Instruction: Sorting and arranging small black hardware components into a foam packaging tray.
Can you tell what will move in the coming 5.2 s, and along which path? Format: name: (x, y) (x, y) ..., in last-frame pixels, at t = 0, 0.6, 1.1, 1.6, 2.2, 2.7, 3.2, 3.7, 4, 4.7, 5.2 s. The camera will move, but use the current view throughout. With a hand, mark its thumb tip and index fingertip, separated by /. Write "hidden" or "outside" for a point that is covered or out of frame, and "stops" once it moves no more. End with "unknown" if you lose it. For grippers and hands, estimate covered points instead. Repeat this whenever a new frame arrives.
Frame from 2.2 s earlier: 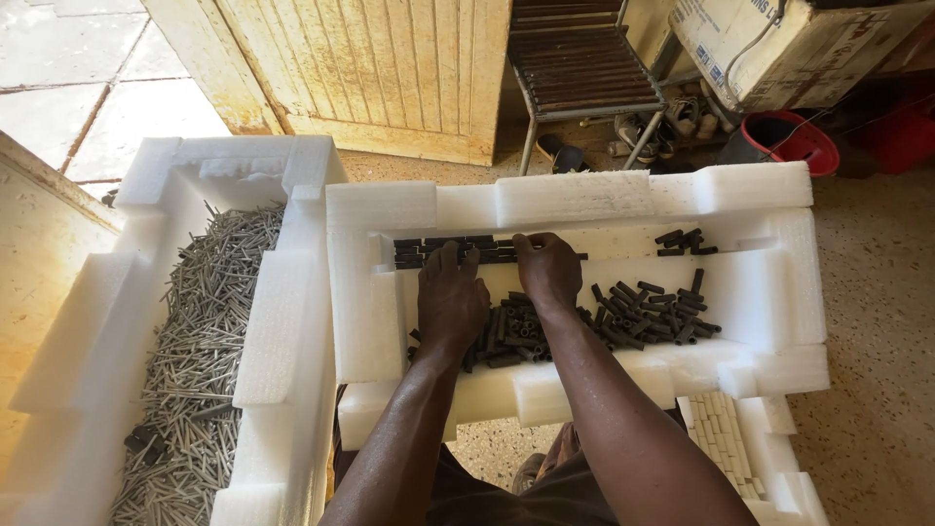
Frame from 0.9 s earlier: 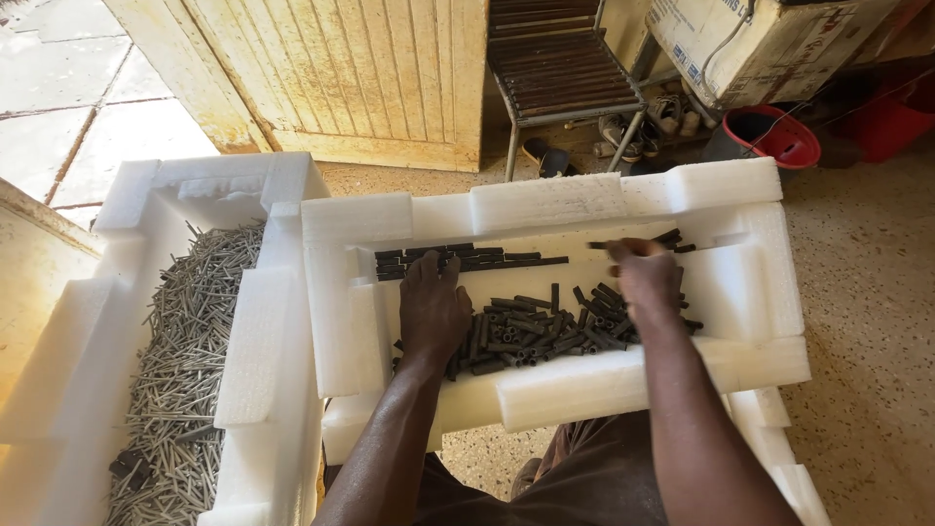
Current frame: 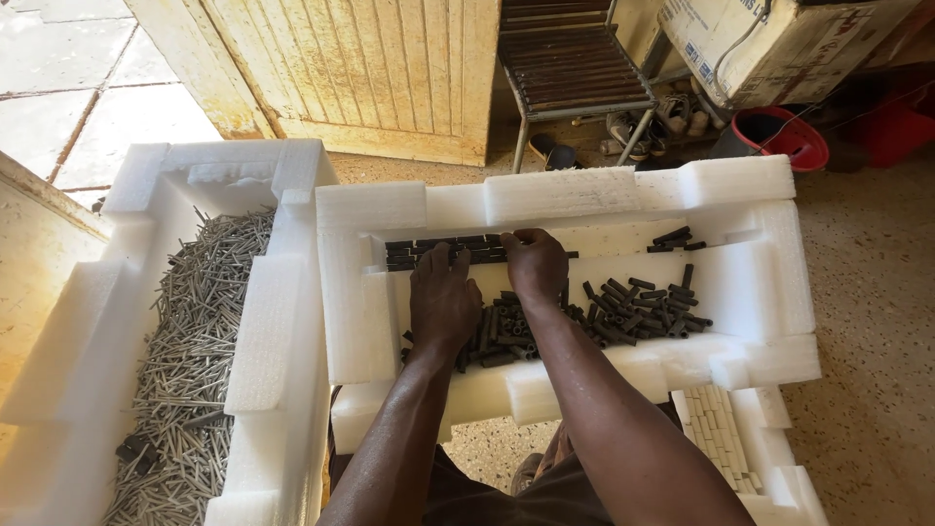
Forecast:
small black tube: (514, 238) (507, 237) (494, 238) (489, 239) (498, 239) stops
small black tube: (659, 248) (659, 248) (659, 248) (659, 248) (659, 248) (658, 249) (573, 248) (566, 251) stops
small black tube: hidden hidden hidden hidden hidden hidden (672, 238) (672, 238) (672, 238) (665, 235) (616, 237)
right hand: (505, 231)/(515, 235) (503, 232)/(516, 241) (506, 234)/(518, 246) (500, 236)/(515, 249) (560, 241)/(558, 248) (673, 254)/(669, 241) (573, 250)/(564, 239) (574, 252)/(566, 245) (572, 254)/(565, 246) (661, 250)/(658, 242) (623, 246)/(610, 234)

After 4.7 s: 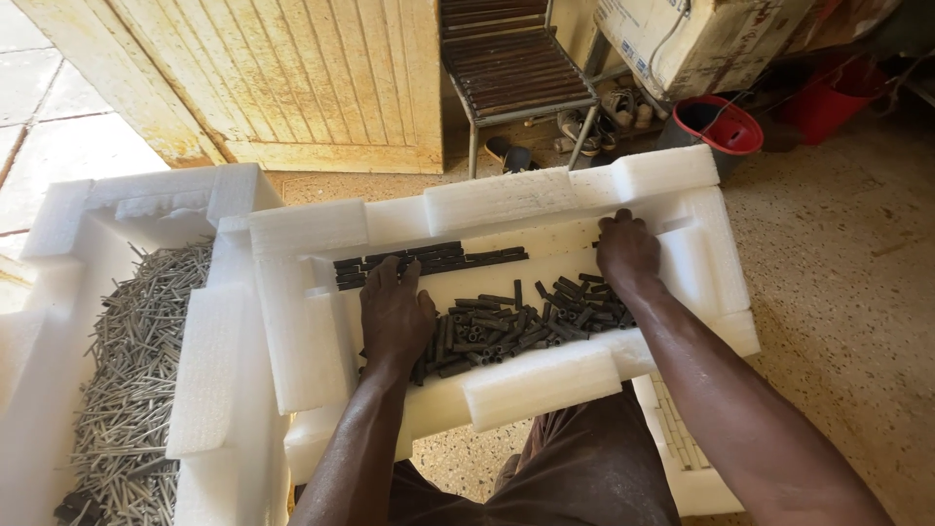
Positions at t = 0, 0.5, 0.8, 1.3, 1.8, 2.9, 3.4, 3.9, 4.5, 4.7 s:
small black tube: (609, 225) (561, 232) (531, 240) (478, 245) (481, 249) (481, 249) hidden hidden hidden hidden
small black tube: hidden hidden (602, 242) (602, 242) (602, 242) (601, 242) (489, 249) (472, 245) stops
right hand: (608, 240)/(605, 232) (568, 240)/(556, 230) (538, 248)/(528, 235) (485, 252)/(476, 244) (503, 251)/(503, 245) (608, 246)/(598, 238) (488, 255)/(486, 245) (472, 247)/(471, 240) (458, 238)/(481, 239) (453, 240)/(484, 239)

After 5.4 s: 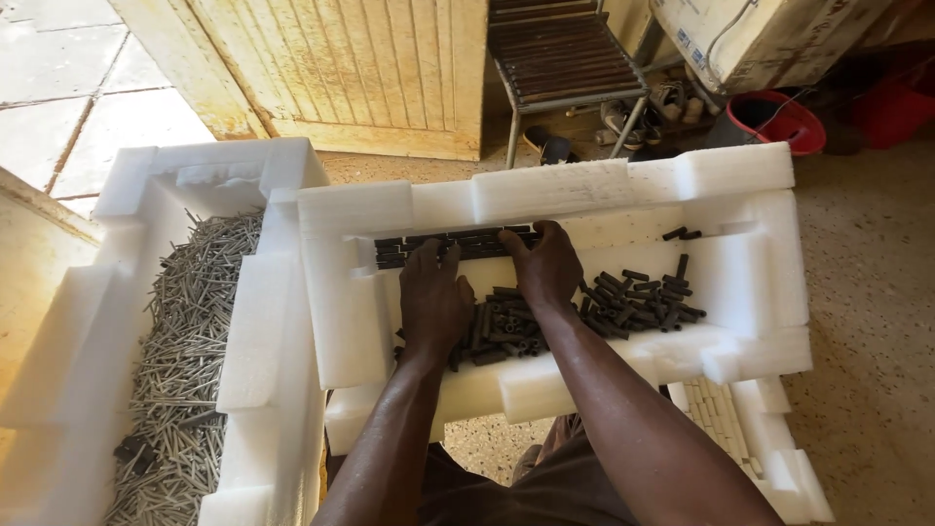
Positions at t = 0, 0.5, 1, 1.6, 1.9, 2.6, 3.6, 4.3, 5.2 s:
small black tube: (673, 234) (673, 234) (673, 234) (668, 227) (658, 236) (580, 245) stops
small black tube: (690, 235) (690, 235) (690, 235) (690, 235) (690, 235) (690, 235) (617, 239) (601, 243) (605, 243)
right hand: (499, 229)/(536, 228) (515, 227)/(532, 232) (585, 227)/(585, 228) (664, 242)/(673, 239) (664, 241)/(666, 241) (590, 244)/(578, 237) (624, 242)/(610, 232) (610, 244)/(604, 237) (561, 287)/(564, 279)

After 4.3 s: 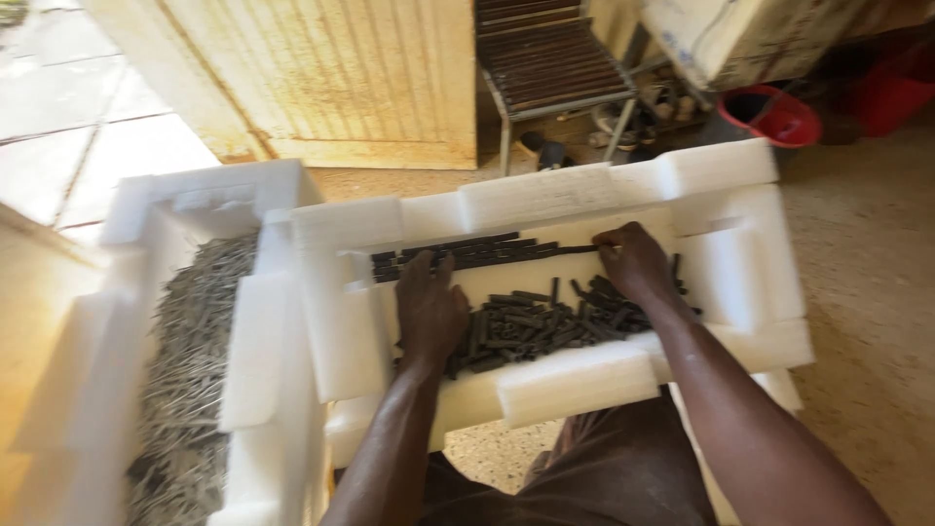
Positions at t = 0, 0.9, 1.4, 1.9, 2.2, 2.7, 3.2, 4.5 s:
small black tube: hidden (567, 288) (577, 259) (609, 234) (582, 234) (570, 243) stops
small black tube: hidden hidden hidden hidden hidden hidden (647, 252) (613, 245)
right hand: (602, 248)/(597, 241) (554, 292)/(558, 284) (564, 266)/(569, 251) (618, 223)/(629, 223) (596, 224)/(601, 225) (585, 234)/(588, 238) (634, 254)/(632, 250) (628, 245)/(613, 241)

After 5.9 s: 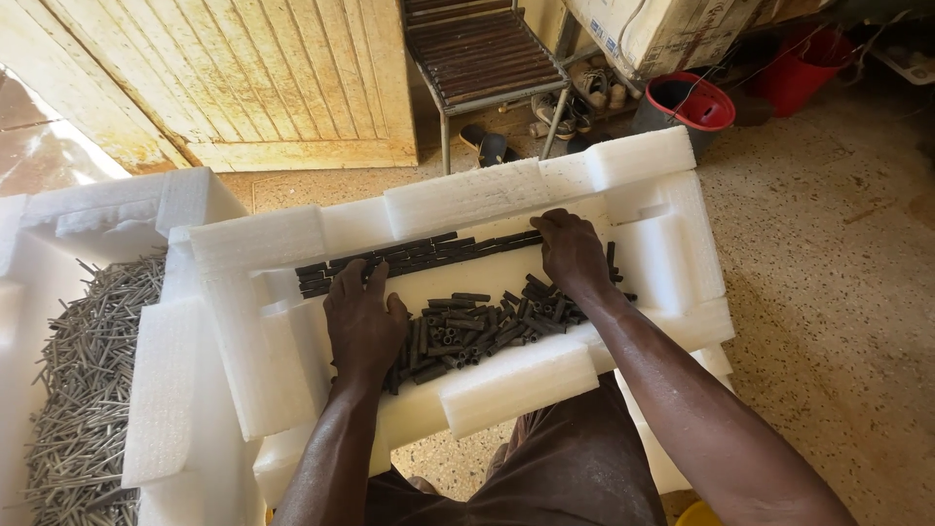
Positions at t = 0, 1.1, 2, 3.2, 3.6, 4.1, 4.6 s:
small black tube: hidden (487, 236) (483, 237) (479, 237) (468, 231) stops
right hand: (547, 238)/(532, 226) (495, 240)/(486, 233) (502, 251)/(480, 227) (488, 251)/(482, 242) (479, 235)/(474, 231) (485, 249)/(476, 236) (477, 248)/(466, 230)

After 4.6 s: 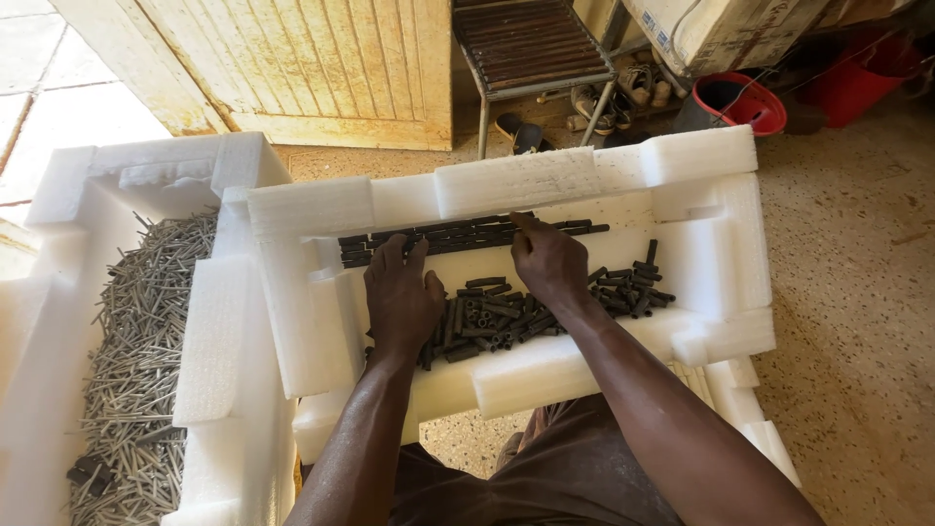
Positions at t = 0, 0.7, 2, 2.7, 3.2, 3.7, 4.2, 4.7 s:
small black tube: (486, 281) (506, 262) (563, 217) (555, 218) stops
small black tube: hidden hidden hidden (584, 263) (589, 258) (616, 224) stops
right hand: (520, 234)/(510, 215) (514, 268)/(506, 259) (565, 221)/(563, 214) (574, 266)/(571, 262) (579, 269)/(578, 257) (627, 226)/(614, 212) (636, 228)/(619, 212) (592, 281)/(585, 277)

